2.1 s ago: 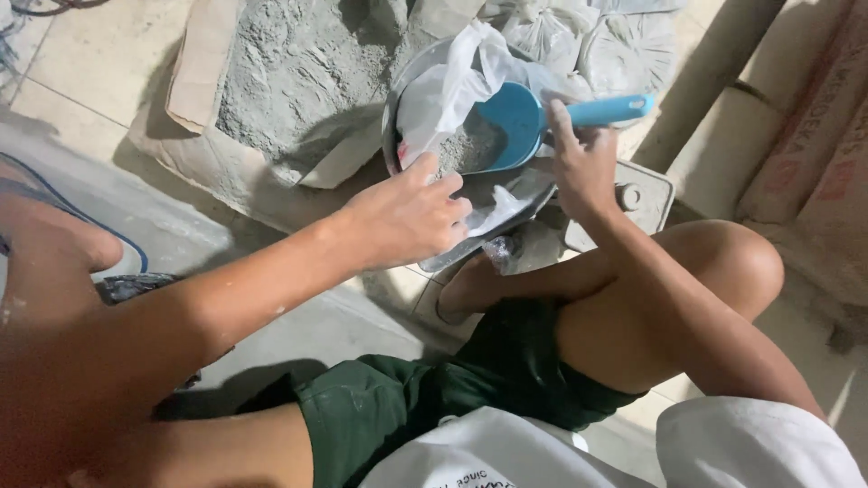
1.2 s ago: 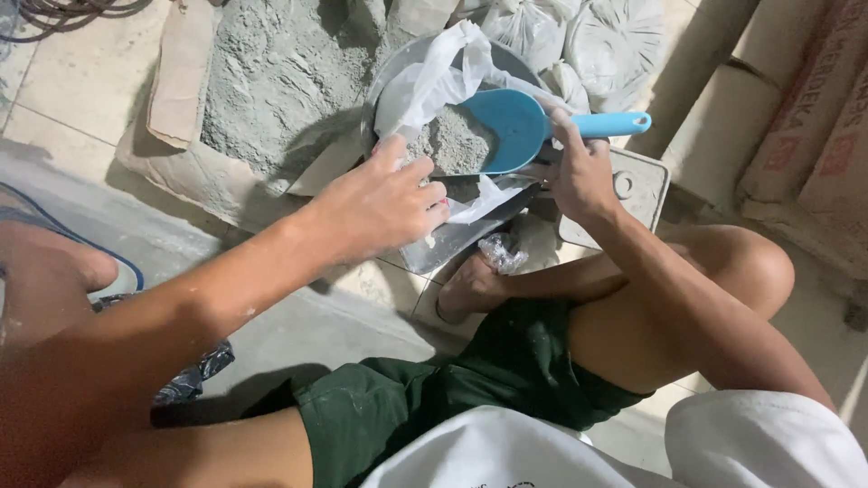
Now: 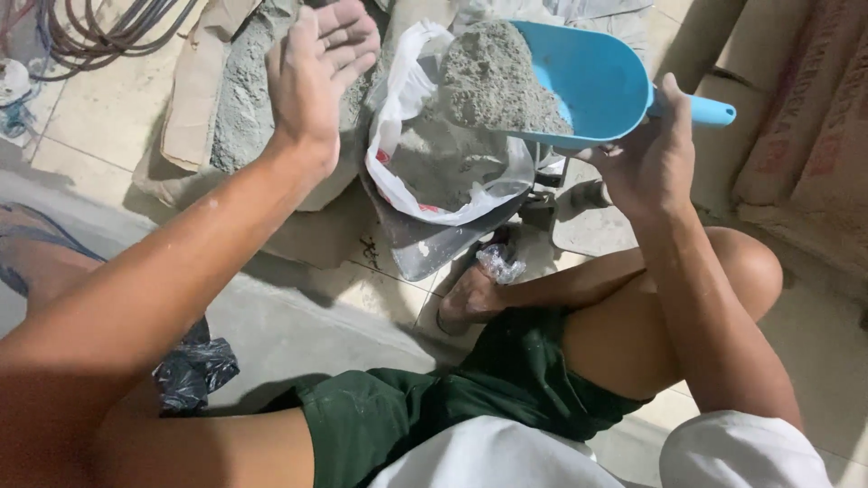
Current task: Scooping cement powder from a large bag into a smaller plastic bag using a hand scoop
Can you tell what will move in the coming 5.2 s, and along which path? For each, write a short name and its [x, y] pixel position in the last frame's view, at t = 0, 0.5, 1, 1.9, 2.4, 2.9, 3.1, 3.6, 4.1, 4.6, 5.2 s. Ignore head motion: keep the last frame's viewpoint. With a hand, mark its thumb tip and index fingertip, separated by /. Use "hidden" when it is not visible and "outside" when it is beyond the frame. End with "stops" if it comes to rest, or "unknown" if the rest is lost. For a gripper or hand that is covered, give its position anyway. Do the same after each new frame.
blue plastic hand scoop: [580, 84] outside outside [249, 77] outside [553, 118] [542, 102] [602, 98] [488, 107] [483, 101] [461, 130]
white plastic bag with red logo: [445, 142] [445, 142] [445, 142] [445, 142] [445, 142] [434, 156] [443, 158] [422, 125] [434, 134] [436, 137] [416, 149]
right hand: [672, 85]/[626, 80] outside outside [253, 106]/[217, 67] outside [598, 124]/[584, 76] [576, 106]/[571, 65] [683, 115]/[675, 64] [495, 120]/[487, 90] [499, 111]/[494, 82] [493, 123]/[482, 107]

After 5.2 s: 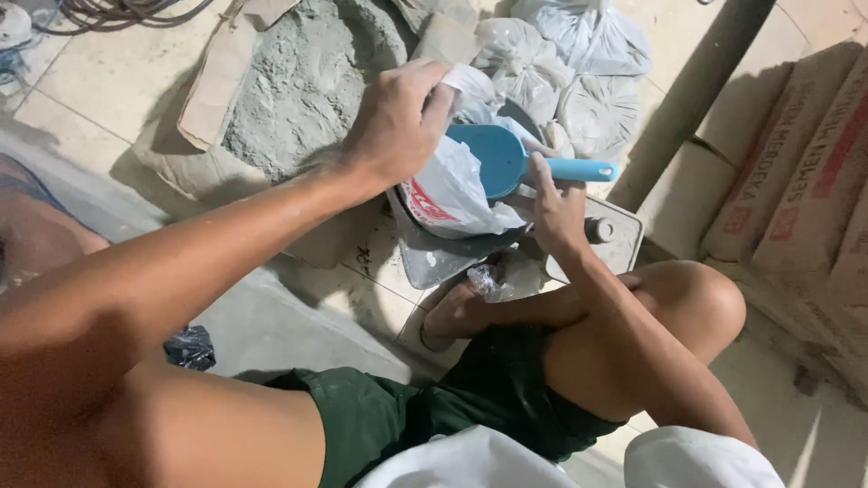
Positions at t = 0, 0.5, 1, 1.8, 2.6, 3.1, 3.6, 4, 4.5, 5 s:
blue plastic hand scoop: [502, 160] [510, 167] [503, 180] [527, 169] [602, 150] [619, 78] outside [320, 107] [322, 142] [298, 129]
white plastic bag with red logo: [454, 169] [469, 171] [468, 174] [464, 168] [479, 164] [476, 157] [470, 151] stops
left hand: [446, 86]/[453, 92] [453, 79]/[461, 107] [462, 90]/[459, 118] [448, 96]/[451, 99] [434, 84]/[439, 75] [436, 106]/[420, 63] unknown
right hand: [534, 158]/[523, 142] [542, 154]/[537, 148] [523, 182]/[514, 166] [584, 173]/[560, 155] [684, 162]/[647, 150] [720, 117]/[673, 95] [527, 27]/outside [345, 132]/[351, 120] [317, 162]/[326, 131] [307, 165]/[279, 124]

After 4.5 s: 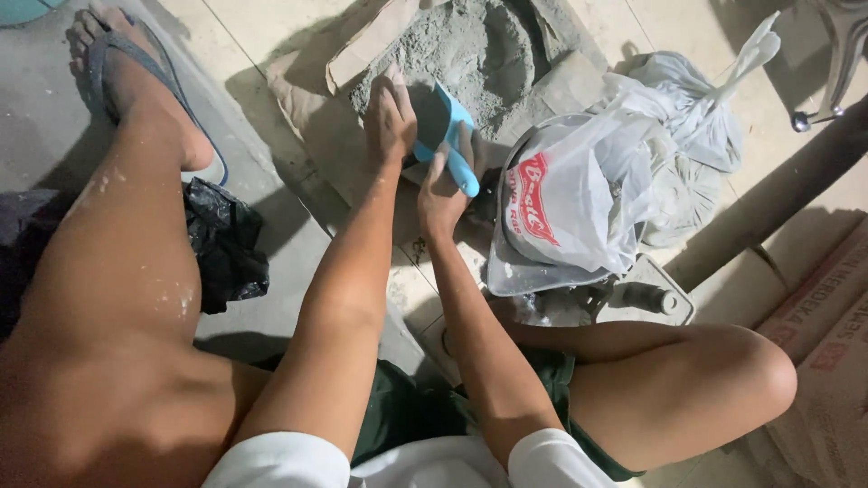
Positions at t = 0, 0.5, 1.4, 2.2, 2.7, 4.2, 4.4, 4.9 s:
blue plastic hand scoop: [452, 136] [436, 115] [794, 179] [681, 223] [653, 236] [618, 224] [625, 226] [647, 225]
white plastic bag with red logo: [572, 190] [572, 190] [572, 190] [588, 201] stops
left hand: [399, 81]/[396, 68] [404, 102]/[399, 88] [545, 31]/[540, 15] [663, 120]/[658, 136] [683, 116]/[674, 132] [707, 155]/[701, 140] [698, 138]/[693, 129] [684, 133]/[691, 119]
right hand: [439, 152]/[460, 127] [424, 150]/[425, 105] outside [671, 235]/[685, 216] [676, 250]/[677, 235] [677, 243]/[659, 236] [685, 247]/[666, 236] [720, 253]/[694, 243]

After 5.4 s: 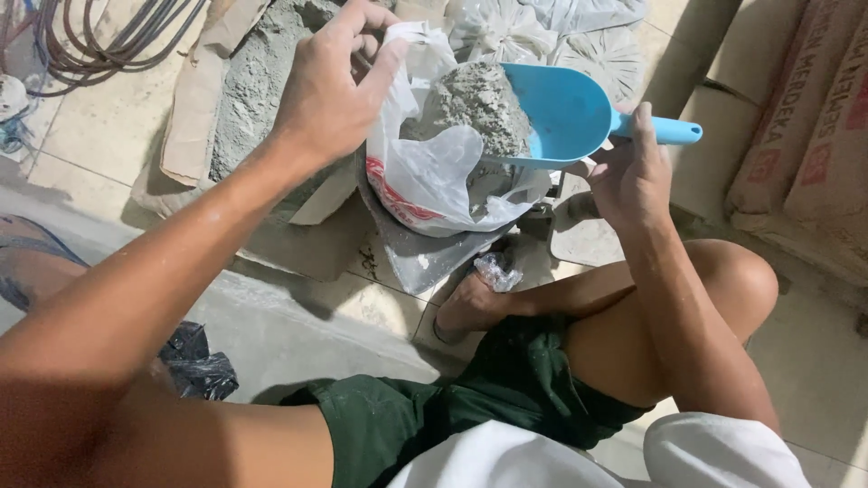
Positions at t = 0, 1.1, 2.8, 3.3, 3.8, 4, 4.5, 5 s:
blue plastic hand scoop: [553, 115] [570, 8] outside outside [644, 22] [583, 106] [496, 135] [489, 132]
white plastic bag with red logo: [441, 149] [447, 133] [450, 109] [450, 109] [455, 123] [442, 136] [450, 119] [458, 106]
left hand: [395, 50]/[400, 42] [372, 55]/[373, 38] [271, 123]/[271, 120] [234, 49]/[228, 45] [436, 65]/[406, 17] [427, 44]/[418, 64] [405, 35]/[444, 23] [443, 189]/[474, 123]
right hand: [648, 112]/[620, 113] [712, 26]/[651, 9] [273, 10]/outside unknown

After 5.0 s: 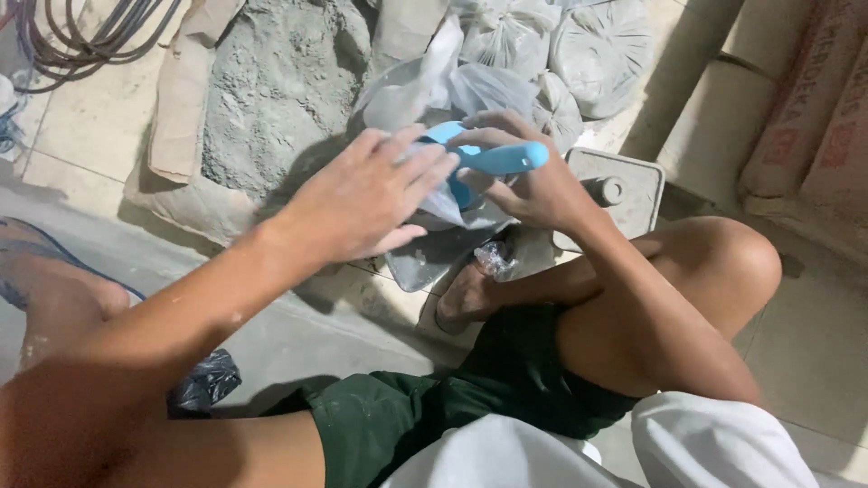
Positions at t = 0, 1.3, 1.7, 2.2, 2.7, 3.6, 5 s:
blue plastic hand scoop: [468, 156] [482, 149] [482, 149] [491, 146] [540, 118] [387, 11] [254, 192]
white plastic bag with red logo: [434, 129] [425, 157] [422, 159] [420, 165] [419, 173] [418, 245] [418, 245]
left hand: [421, 216]/[449, 149] [377, 227]/[394, 219] [374, 219]/[387, 217] [379, 212]/[384, 210] [382, 189]/[393, 181] [31, 12]/outside [109, 273]/[66, 259]
right hand: [474, 180]/[455, 138] [491, 142]/[478, 122] [505, 131]/[492, 108] [527, 127]/[505, 100] [610, 94]/[571, 79] [477, 17]/outside [262, 245]/[213, 224]

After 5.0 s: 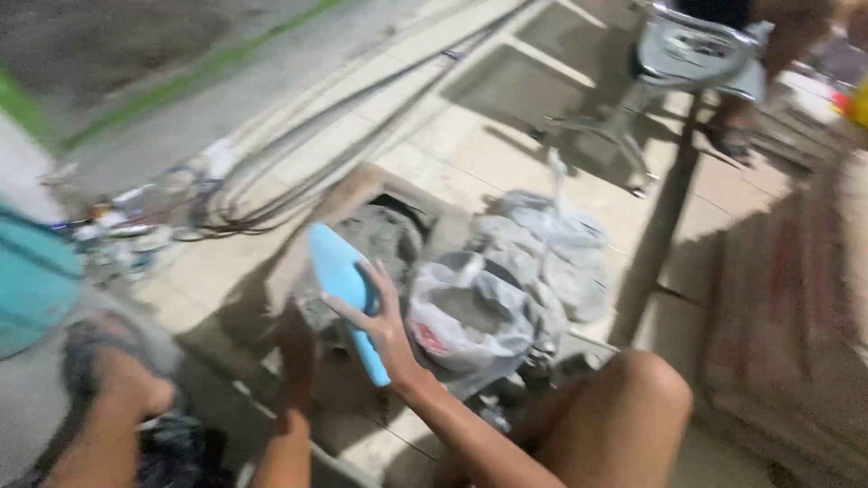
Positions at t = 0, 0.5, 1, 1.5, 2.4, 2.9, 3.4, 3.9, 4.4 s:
blue plastic hand scoop: [347, 285] [506, 238] [540, 281] [531, 295] [479, 298] [484, 306] [492, 305] [516, 298] [549, 254]
white plastic bag with red logo: [468, 314] [468, 314] [445, 291] [454, 272] [448, 285] [452, 278] [452, 281] [459, 275] [444, 279]
left hand: [145, 372]/[117, 355] [401, 281]/[385, 250] [448, 307]/[430, 292] [427, 237]/[431, 254] [399, 336]/[403, 336] [420, 321]/[420, 329] [420, 333]/[417, 324] [423, 324]/[421, 316] [424, 302]/[426, 283]
right hand: [335, 324]/[319, 297] [530, 273]/[531, 223] [599, 301]/[596, 266] [542, 316]/[532, 280] [483, 291]/[480, 277] [499, 293]/[498, 283] [513, 291]/[508, 280] [564, 287]/[546, 275] [601, 245]/[574, 238]

